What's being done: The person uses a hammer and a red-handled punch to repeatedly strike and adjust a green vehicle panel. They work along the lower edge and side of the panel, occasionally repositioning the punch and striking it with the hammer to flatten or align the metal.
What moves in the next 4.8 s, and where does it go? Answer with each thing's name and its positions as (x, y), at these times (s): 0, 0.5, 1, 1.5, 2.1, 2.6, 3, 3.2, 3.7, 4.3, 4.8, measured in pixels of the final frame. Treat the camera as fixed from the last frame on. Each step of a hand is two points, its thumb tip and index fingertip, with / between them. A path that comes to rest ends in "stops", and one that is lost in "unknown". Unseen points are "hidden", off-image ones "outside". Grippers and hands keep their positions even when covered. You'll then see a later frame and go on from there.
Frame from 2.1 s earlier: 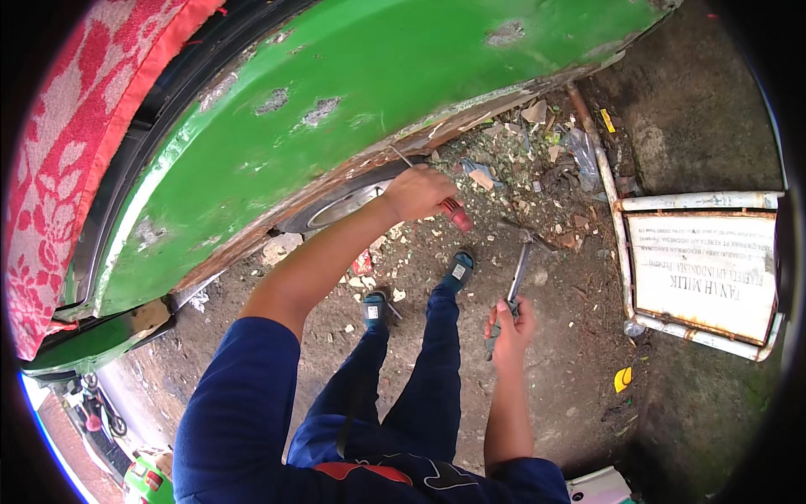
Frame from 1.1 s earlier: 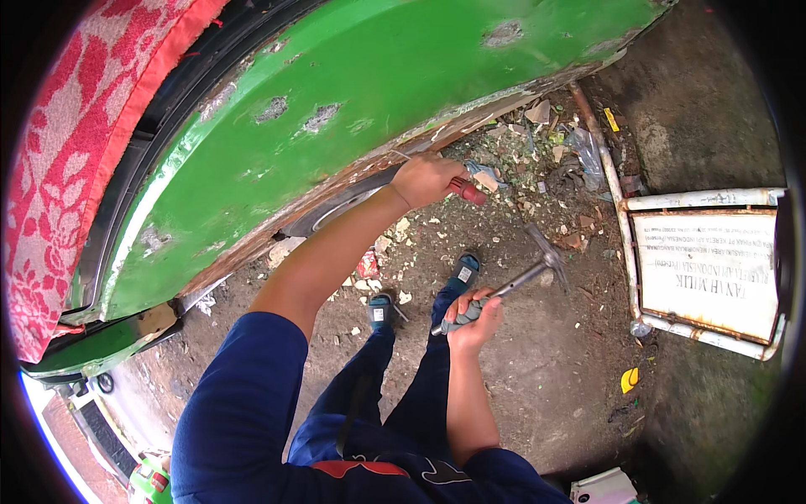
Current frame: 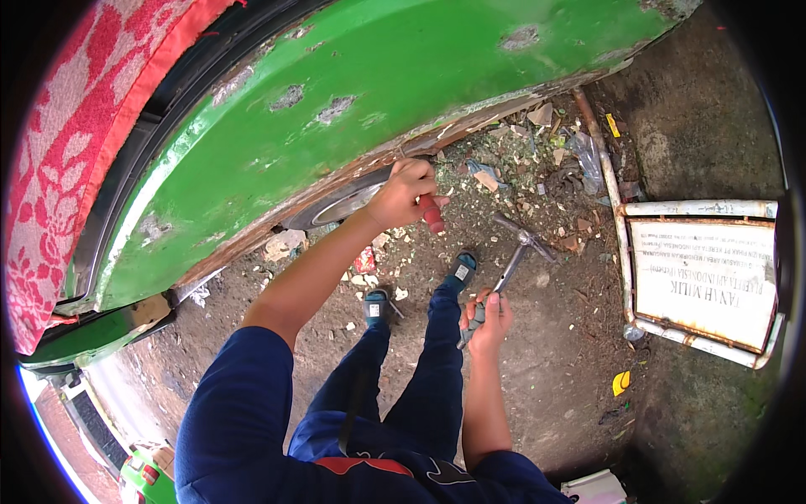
red-handled punch: (426, 204) (372, 205) (362, 210) (344, 206) (363, 203) (356, 201) (357, 198) (362, 201) (361, 203) (350, 189) (364, 178)
metal hammer with grey grip: (501, 282) (493, 291) (489, 302) (530, 241) (498, 150) (496, 106) (486, 105) (489, 99) (493, 100) (324, 183) (279, 204)
left hand: (443, 207)/(432, 195) (395, 205)/(382, 202) (388, 192)/(375, 194) (367, 193)/(352, 196) (369, 190)/(368, 191) (361, 189)/(358, 188) (356, 186)/(352, 189) (360, 190)/(356, 195) (357, 192)/(354, 197) (351, 173)/(345, 175) (367, 161)/(362, 162)
right hand: (495, 295)/(480, 300) (486, 305)/(473, 312) (484, 318)/(475, 326) (530, 257)/(530, 270) (512, 160)/(528, 169) (514, 114)/(529, 117) (509, 111)/(521, 114) (513, 107)/(524, 112) (519, 108)/(533, 112) (349, 168)/(310, 174) (308, 183)/(283, 191)

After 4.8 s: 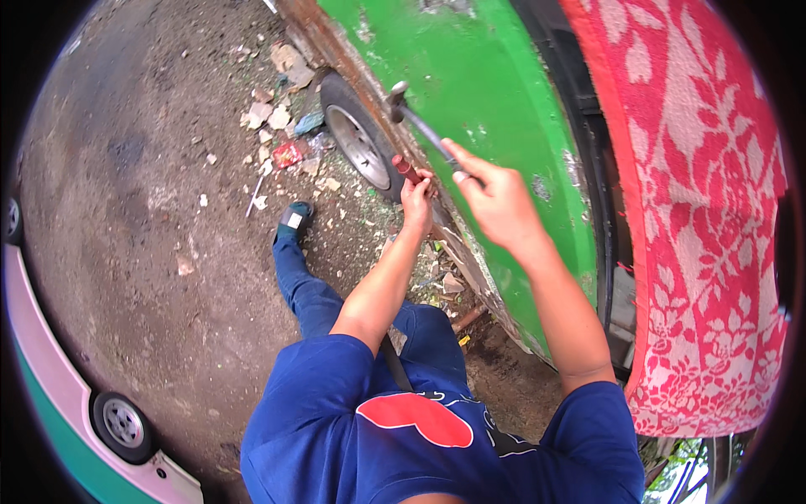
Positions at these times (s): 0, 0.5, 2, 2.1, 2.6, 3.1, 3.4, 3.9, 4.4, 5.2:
red-handled punch: (412, 175) (413, 181) (390, 168) (390, 169) (389, 169) (385, 178) (387, 177) (393, 171) (393, 175) (401, 173)
metal hammer with grey grip: (436, 141) (466, 167) (468, 177) (469, 179) (470, 179) (468, 182) (466, 180) (380, 150) (446, 154) (457, 184)
left hand: (428, 178)/(428, 173) (428, 185)/(425, 185) (405, 171)/(404, 173) (405, 172)/(403, 172) (402, 170)/(399, 171) (393, 176)/(393, 177) (395, 176)/(394, 179) (408, 174)/(405, 176) (402, 177)/(402, 179) (409, 171)/(410, 173)
right hand: (461, 178)/(449, 146) (482, 205)/(476, 172) (485, 214)/(479, 179) (485, 217)/(480, 182) (486, 216)/(480, 184) (483, 219)/(477, 185) (481, 217)/(475, 183) (422, 187)/(404, 159) (475, 192)/(465, 162) (477, 210)/(467, 188)

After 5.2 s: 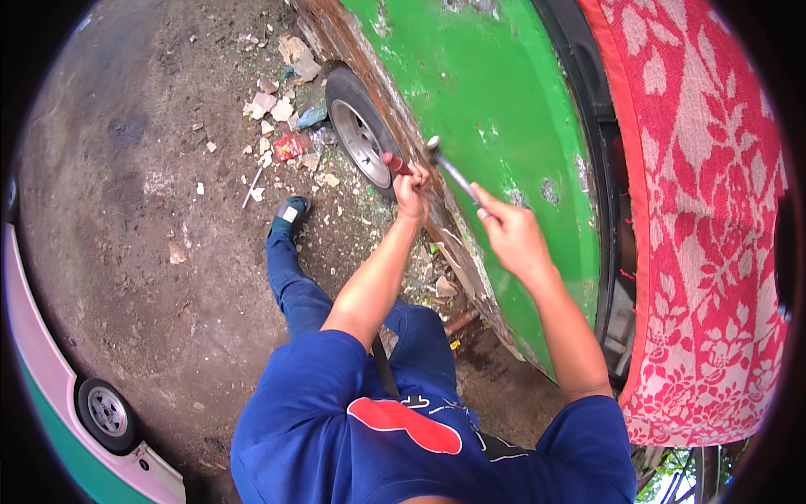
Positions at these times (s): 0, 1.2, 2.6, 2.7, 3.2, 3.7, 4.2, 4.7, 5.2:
red-handled punch: (405, 170) (399, 165) (397, 173) (393, 168) (376, 159) (416, 142) (362, 212) (400, 154) (423, 176)
metal hammer with grey grip: (463, 184) (412, 162) (472, 174) (472, 174) (520, 270) (498, 382) (402, 411) (406, 432) (375, 441)
left hand: (414, 168)/(414, 171) (412, 174)/(416, 169) (410, 179)/(408, 179) (405, 174)/(403, 174) (387, 175)/(382, 175) (407, 176)/(423, 165) (356, 225)/(380, 221) (407, 188)/(419, 185) (425, 208)/(432, 208)
right hand: (482, 211)/(474, 189) (453, 193)/(437, 168) (491, 213)/(486, 182) (492, 216)/(488, 185) (511, 309)/(522, 281) (474, 398)/(482, 386) (377, 426)/(396, 415) (391, 429)/(402, 424) (359, 438)/(369, 435)

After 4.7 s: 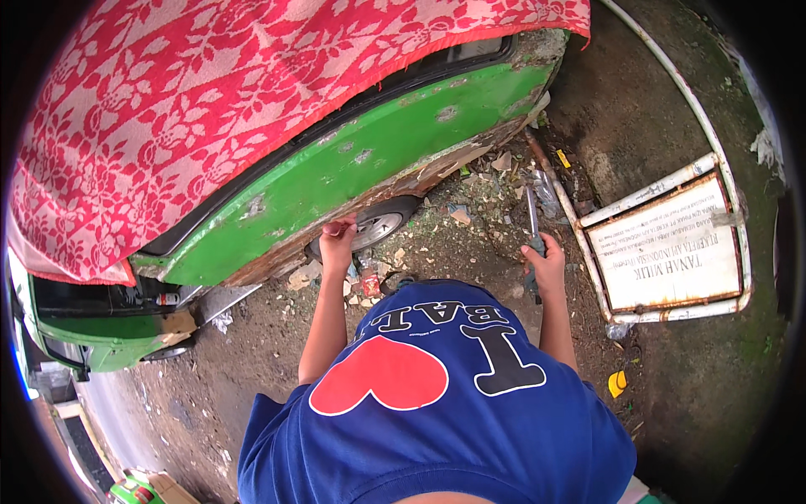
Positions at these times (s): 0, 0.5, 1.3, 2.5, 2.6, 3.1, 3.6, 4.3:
red-handled punch: (336, 229) (353, 214) (420, 192) (471, 157) (470, 156) (459, 155) (464, 151) (459, 157)
metal hammer with grey grip: (535, 234) (539, 261) (592, 255) (574, 205) (572, 202) (574, 201) (538, 178) (502, 164)
left hand: (354, 225)/(353, 218) (372, 211)/(373, 206) (437, 192)/(438, 187) (477, 159)/(481, 155) (475, 156)/(479, 152) (468, 153)/(468, 149) (474, 149)/(473, 146) (471, 153)/(468, 150)
right hand: (524, 247)/(530, 236) (528, 274)/(534, 265) (586, 264)/(587, 259) (573, 210)/(572, 210) (572, 206)/(569, 207) (574, 206)/(572, 206) (540, 188)/(540, 183) (509, 178)/(508, 169)

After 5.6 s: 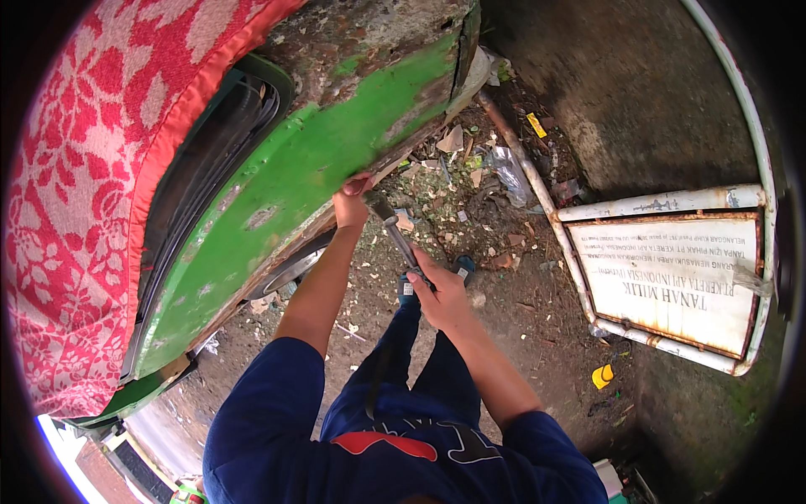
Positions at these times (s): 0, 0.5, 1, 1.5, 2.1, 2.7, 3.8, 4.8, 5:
red-handled punch: (355, 186) (356, 204) (356, 198) (356, 191) (361, 188) (370, 175) (357, 194) (377, 165) (376, 164)
metal hammer with grey grip: (405, 248) (402, 235) (422, 256) (395, 221) (421, 252) (402, 202) (456, 262) (430, 196) (426, 191)
left hand: (373, 180)/(369, 178) (372, 190)/(369, 187) (372, 190)/(367, 184) (376, 178)/(371, 177) (376, 181)/(370, 177) (381, 174)/(377, 170) (372, 187)/(368, 183) (383, 168)/(377, 168) (383, 167)/(376, 166)
right hand: (409, 278)/(412, 251) (412, 263)/(413, 234) (429, 284)/(432, 258) (405, 248)/(403, 222) (425, 278)/(430, 250) (412, 230)/(416, 201) (451, 285)/(461, 257) (431, 226)/(439, 193) (428, 220)/(435, 188)

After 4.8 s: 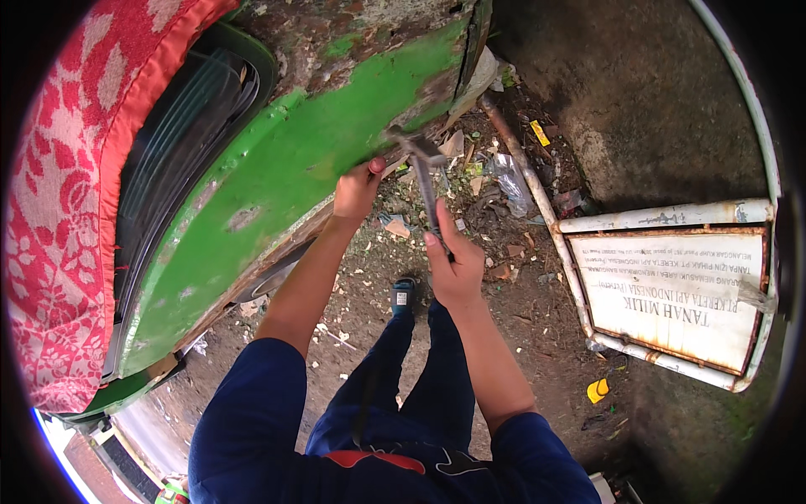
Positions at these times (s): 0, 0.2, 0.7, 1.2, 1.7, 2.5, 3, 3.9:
red-handled punch: (373, 168) (371, 166) (344, 214) (336, 214) (349, 181) (358, 180) (337, 208) (362, 175)
metal hammer with grey grip: (429, 202) (425, 196) (442, 228) (444, 247) (410, 222) (395, 215) (446, 243) (415, 207)
left hand: (379, 172)/(373, 171) (379, 170)/(371, 169) (360, 208)/(355, 202) (354, 201)/(349, 195) (363, 183)/(358, 179) (366, 183)/(364, 178) (355, 200)/(351, 195) (370, 177)/(364, 175)
right hand: (429, 235)/(439, 199) (425, 229)/(434, 194) (438, 258)/(448, 227) (442, 275)/(451, 247) (414, 260)/(420, 223) (407, 250)/(413, 214) (442, 270)/(450, 239) (416, 243)/(424, 207)

